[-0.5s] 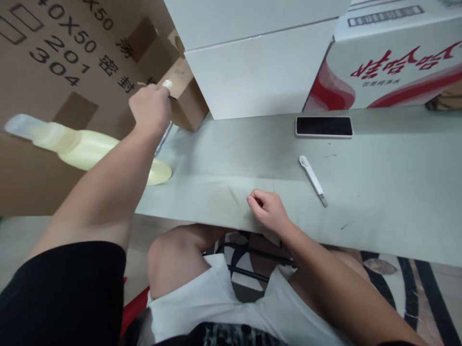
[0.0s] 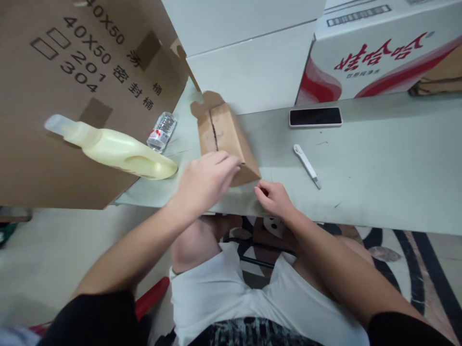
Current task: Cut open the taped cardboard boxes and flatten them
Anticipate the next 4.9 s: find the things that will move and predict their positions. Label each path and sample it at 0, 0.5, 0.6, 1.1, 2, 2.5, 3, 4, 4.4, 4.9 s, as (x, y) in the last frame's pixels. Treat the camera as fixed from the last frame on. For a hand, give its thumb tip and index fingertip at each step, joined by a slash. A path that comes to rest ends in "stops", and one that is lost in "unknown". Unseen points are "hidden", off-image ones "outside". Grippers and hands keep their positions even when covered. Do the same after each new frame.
small brown cardboard box: (225, 139) (243, 140) (242, 144) (242, 144) (242, 144) (242, 144) (244, 142) (239, 138) (241, 152) (240, 152)
left hand: (235, 166)/(235, 170) (227, 152)/(234, 148) (226, 154)/(236, 150) (195, 164)/(206, 148) (207, 174)/(216, 166) (214, 158)/(219, 148) (232, 148)/(238, 144) (194, 120)/(200, 109) (215, 127)/(210, 118) (212, 135)/(218, 132)
right hand: (255, 190)/(261, 197) (266, 186)/(272, 194) (265, 193)/(269, 201) (240, 328)/(236, 306) (234, 289)/(243, 290) (236, 292)/(239, 287) (255, 153)/(251, 156) (262, 152)/(269, 134) (259, 161)/(253, 150) (277, 152)/(268, 141)

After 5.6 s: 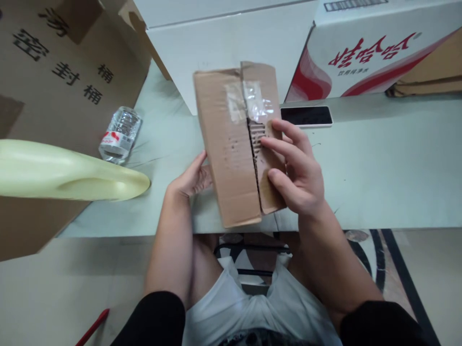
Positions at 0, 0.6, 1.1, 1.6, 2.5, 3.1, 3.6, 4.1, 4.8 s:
small brown cardboard box: (240, 144) (239, 164) (227, 181) (231, 182) (271, 201) stops
white utility knife: (307, 175) (307, 175) (307, 175) (295, 157) (322, 166) (318, 186) (300, 185) (292, 186) (297, 191)
left hand: (208, 153)/(220, 158) (197, 138)/(196, 122) (199, 153)/(198, 139) (204, 151)/(200, 140) (238, 172)/(235, 153) (237, 174)/(235, 154) stops
right hand: (265, 170)/(255, 142) (259, 178)/(245, 163) (254, 184)/(234, 177) (292, 162)/(297, 148) (291, 158)/(287, 152) (273, 164)/(271, 156) (264, 170)/(266, 163) (260, 174)/(264, 165) (266, 177)/(271, 171)

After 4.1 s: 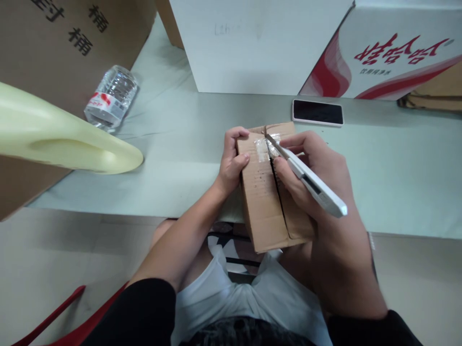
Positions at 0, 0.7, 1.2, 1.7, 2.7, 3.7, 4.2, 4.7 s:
small brown cardboard box: (273, 190) (273, 190) (272, 190) (272, 190) (275, 183) (248, 159) (236, 149) (249, 142)
white utility knife: (309, 177) (312, 182) (309, 181) (313, 186) (413, 210) (275, 166) hidden hidden
right hand: (273, 161)/(278, 153) (278, 165)/(285, 160) (276, 163)/(281, 154) (280, 168)/(285, 163) (357, 173)/(366, 176) (278, 188)/(276, 198) (280, 181)/(272, 137) (294, 161)/(293, 127)

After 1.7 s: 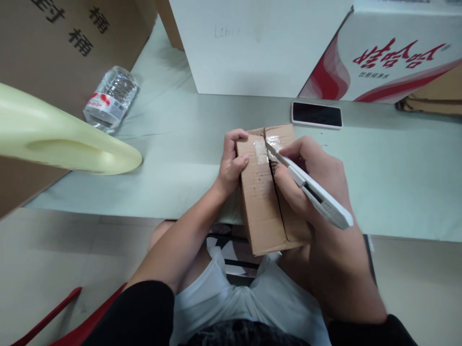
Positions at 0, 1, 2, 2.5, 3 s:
small brown cardboard box: (271, 192) (274, 185) (247, 161) (235, 151) (249, 144)
white utility knife: (312, 188) (420, 216) (274, 168) hidden hidden
right hand: (279, 170)/(284, 165) (356, 177)/(365, 180) (277, 190)/(275, 200) (279, 183)/(271, 139) (293, 163)/(292, 130)

